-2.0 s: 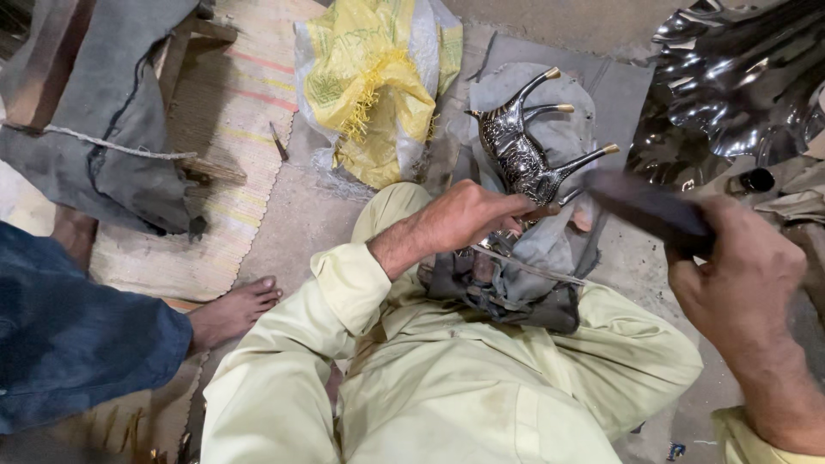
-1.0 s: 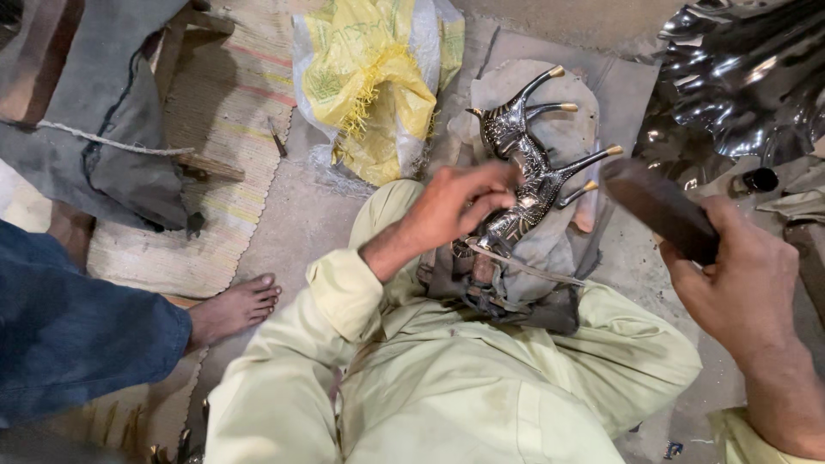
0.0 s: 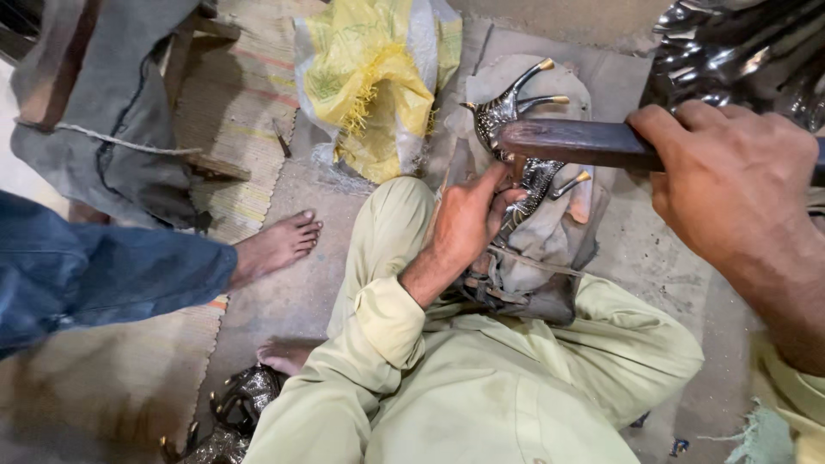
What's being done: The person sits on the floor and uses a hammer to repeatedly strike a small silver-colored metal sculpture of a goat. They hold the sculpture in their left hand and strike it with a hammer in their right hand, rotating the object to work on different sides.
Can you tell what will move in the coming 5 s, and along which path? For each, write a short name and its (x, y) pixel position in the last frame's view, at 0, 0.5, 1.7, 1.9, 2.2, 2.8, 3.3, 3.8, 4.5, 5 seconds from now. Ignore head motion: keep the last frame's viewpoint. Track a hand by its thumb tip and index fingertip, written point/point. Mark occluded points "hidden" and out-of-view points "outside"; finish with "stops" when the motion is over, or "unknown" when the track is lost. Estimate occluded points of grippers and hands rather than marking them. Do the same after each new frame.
dark wooden mallet bar: (632, 146) (644, 158) (646, 190) (647, 200) (635, 230) (608, 275) (645, 219) (633, 156) (629, 152) (629, 144)
small rusty chisel: (517, 171) (519, 178) (525, 202) (525, 203) (460, 163) (520, 180) (515, 165) (514, 182) (514, 183) (523, 177)
left hand: (519, 193)/(508, 166) (517, 200)/(508, 178) (505, 222)/(514, 196) (492, 226)/(513, 202) (487, 181)/(481, 162) (535, 211)/(537, 184) (524, 178)/(523, 157) (521, 182)/(526, 176) (528, 183)/(530, 169) (533, 184)/(535, 176)
right hand: (656, 168)/(646, 119) (666, 180)/(671, 141) (675, 204)/(684, 177) (670, 219)/(675, 190) (601, 259)/(615, 237) (572, 276)/(583, 266) (621, 255)/(642, 229) (682, 159)/(658, 126) (681, 148)/(661, 113) (680, 145)/(669, 111)

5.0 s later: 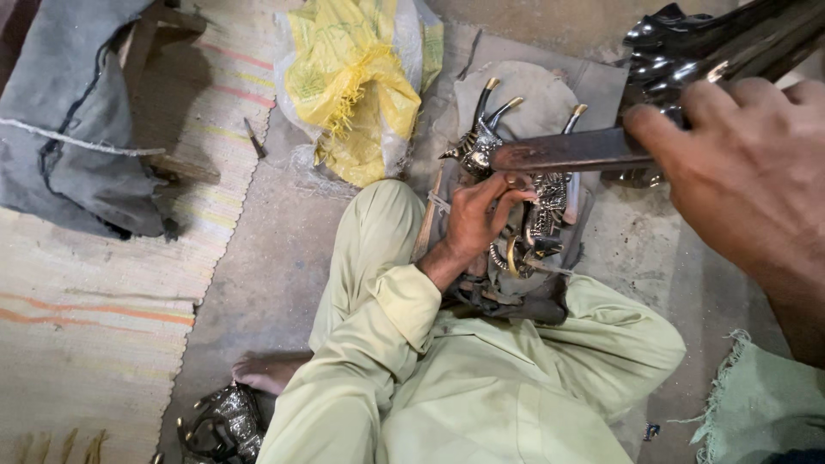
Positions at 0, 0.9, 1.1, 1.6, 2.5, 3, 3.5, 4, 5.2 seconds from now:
dark wooden mallet bar: (619, 148) (640, 134) (637, 141) (654, 131) (661, 144) (661, 157) (688, 150) (659, 166) (665, 184)
small rusty chisel: (511, 180) (527, 174) (527, 175) (533, 171) (545, 174) (534, 171) (547, 182) (543, 188) (545, 198)
left hand: (521, 187)/(523, 179) (534, 192)/(537, 176) (534, 192)/(536, 174) (534, 193)/(540, 169) (541, 203)/(550, 182) (539, 195)/(542, 175) (535, 207)/(547, 185) (534, 211)/(542, 183) (534, 219)/(546, 195)
right hand: (667, 150)/(657, 118) (698, 150)/(676, 100) (701, 153)/(678, 107) (712, 151)/(689, 103) (713, 170)/(697, 121) (703, 186)/(695, 138) (698, 185)/(694, 144) (710, 185)/(709, 144) (705, 208)/(705, 168)

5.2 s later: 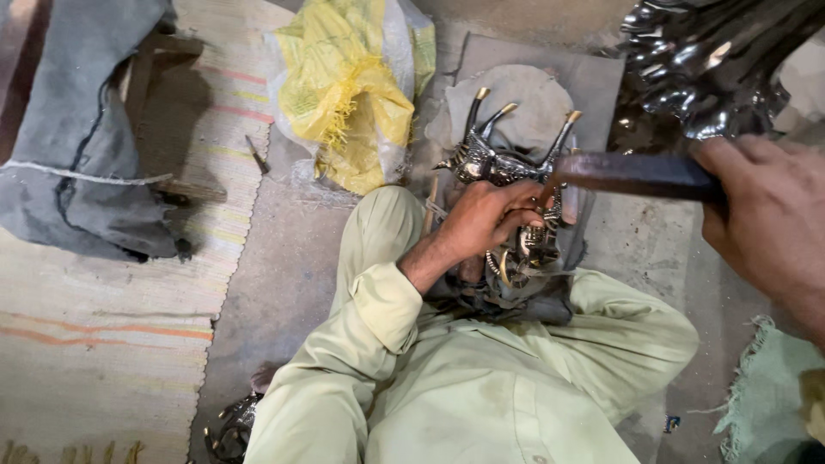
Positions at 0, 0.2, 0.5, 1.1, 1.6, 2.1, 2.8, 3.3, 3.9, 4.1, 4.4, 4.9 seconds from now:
dark wooden mallet bar: (668, 177) (663, 184) (690, 165) (659, 200) (659, 199) (659, 209) (615, 179) (619, 155) (622, 144) (622, 134) (628, 131) (638, 131)
small rusty chisel: (545, 197) (548, 202) (545, 201) (544, 215) (543, 218) (470, 165) hidden hidden (482, 192) (476, 183) (492, 168) (511, 176)
left hand: (535, 219)/(546, 195) (538, 224)/(546, 202) (534, 223)/(539, 201) (530, 232)/(542, 207) (533, 236)/(539, 213) (494, 186)/(488, 173) (499, 187)/(502, 172) (502, 186)/(492, 185) (506, 188)/(492, 180) (503, 188)/(491, 176) (506, 183)/(503, 167) (513, 183)/(517, 171)
right hand: (710, 200)/(708, 159) (706, 201)/(710, 169) (703, 197)/(716, 159) (701, 218)/(705, 187) (705, 216)/(701, 185) (657, 249)/(678, 215) (638, 164)/(628, 143) (626, 157)/(598, 136) (607, 141)/(595, 124) (614, 141)/(595, 111) (636, 160)/(624, 118) (664, 142)/(653, 112)

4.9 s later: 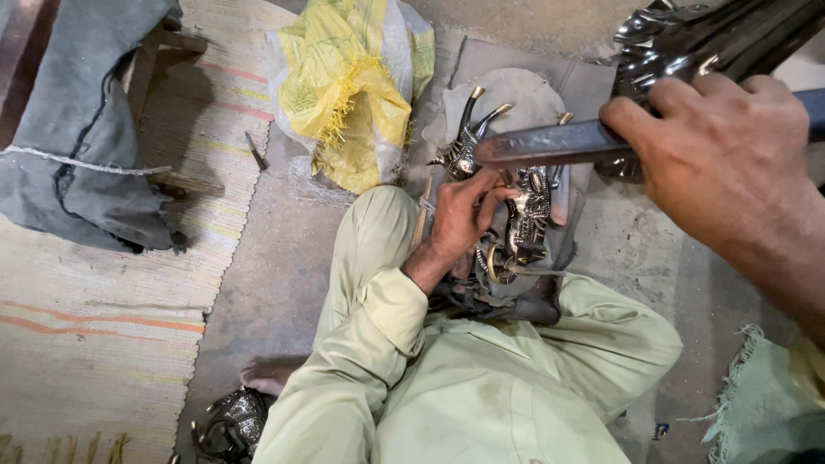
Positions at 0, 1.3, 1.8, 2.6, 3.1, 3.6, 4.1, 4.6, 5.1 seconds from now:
dark wooden mallet bar: (625, 135) (640, 143) (678, 135) (663, 137) (662, 148) (660, 160) (661, 168) (668, 164) (658, 203)
small rusty chisel: (504, 178) (477, 150) (517, 171) (524, 175) (527, 176) (529, 179) (536, 183) (534, 194) (491, 181)
left hand: (505, 185)/(510, 172) (501, 182)/(496, 154) (520, 194)/(521, 169) (525, 199)/(526, 174) (523, 203)/(528, 177) (523, 207)/(531, 180) (527, 213)/(533, 189) (529, 220)/(531, 197) (504, 213)/(501, 194)
right hand: (650, 147)/(640, 117) (645, 188)/(654, 147) (652, 163)/(672, 127) (678, 167)/(678, 124) (681, 178)/(683, 129) (683, 183)/(683, 137) (680, 190)/(687, 148) (680, 191)/(696, 158) (670, 231)/(676, 202)

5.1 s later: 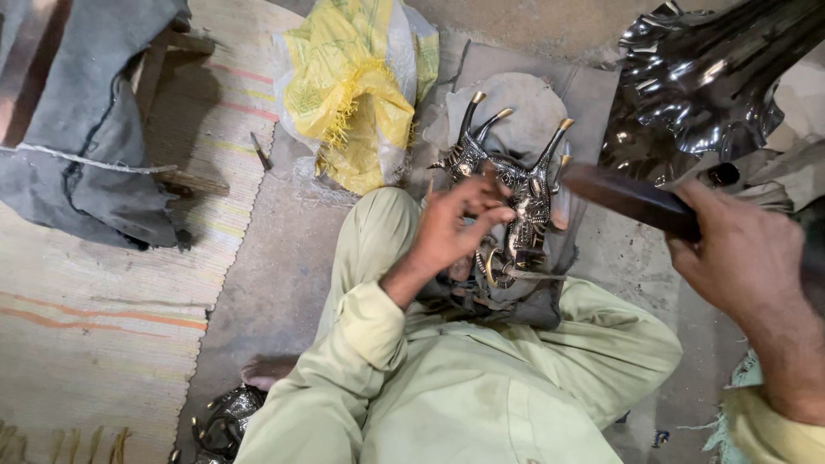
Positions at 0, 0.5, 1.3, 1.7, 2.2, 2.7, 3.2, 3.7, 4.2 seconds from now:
dark wooden mallet bar: (657, 209) (539, 359) stops
silver metal goat sculpture: (505, 171) (505, 171) (505, 171) (505, 171) (530, 157) (524, 179) (527, 181) (534, 179) (534, 179)
small rusty chisel: (492, 184) (476, 250) (488, 210) (471, 327) (461, 277) (456, 248) (447, 253) (471, 297) (467, 229)
thin grey strap: (534, 275) (534, 275) (517, 234) (508, 306) (524, 291) (524, 291) (524, 291) (489, 301) (497, 240)
left hand: (504, 216)/(502, 197) (471, 267)/(478, 244) (494, 227)/(489, 216) (467, 335)/(466, 319) (480, 286)/(469, 268) (494, 281)/(471, 264) (474, 287)/(450, 256) (465, 308)/(468, 291) (475, 244)/(466, 226)
right hand: (672, 236)/(678, 208) (565, 325)/(570, 312) (543, 238)/(542, 237) (510, 228)/(538, 196) (514, 181)/(592, 76) (564, 204)/(602, 118) (566, 220)/(620, 198) (501, 302)/(510, 293) (510, 237)/(509, 235)

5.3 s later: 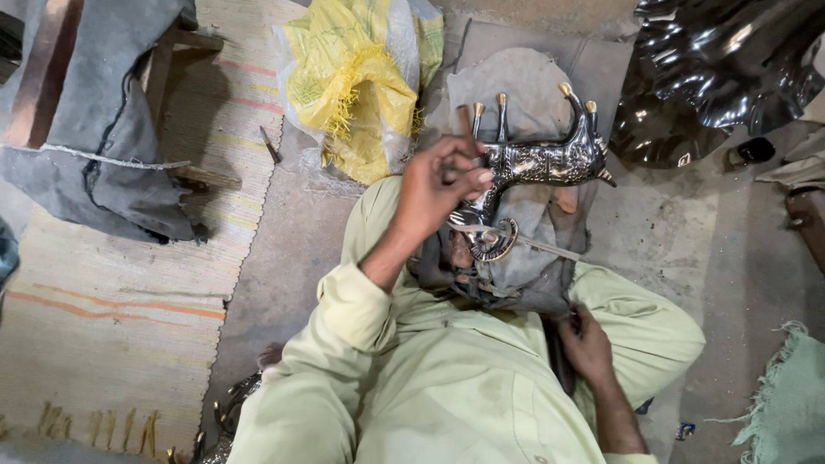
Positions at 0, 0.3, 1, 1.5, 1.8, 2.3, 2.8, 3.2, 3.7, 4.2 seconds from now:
dark wooden mallet bar: (559, 361) (618, 296) (669, 216) (670, 219) (655, 209) (668, 211) (685, 194) (664, 186) (692, 167) (647, 175)
small rusty chisel: (468, 135) (528, 152) (548, 176) (550, 182) (543, 173) (548, 180) (546, 176) (538, 171) (536, 169) (527, 172)
left hand: (488, 176)/(484, 150) (529, 175)/(526, 145) (517, 180)/(546, 165) (514, 181)/(548, 164) (512, 179)/(544, 164) (517, 182)/(547, 164) (524, 182)/(540, 162) (524, 182)/(529, 162) (516, 183)/(524, 162) (503, 190)/(520, 163)
right hand: (551, 306)/(565, 287) (633, 287)/(601, 274) (679, 228)/(687, 193) (686, 218)/(695, 199) (699, 227)/(706, 204) (698, 225)/(706, 204) (690, 220)/(703, 198) (696, 208)/(703, 177) (691, 196)/(701, 169) (687, 200)/(694, 162)

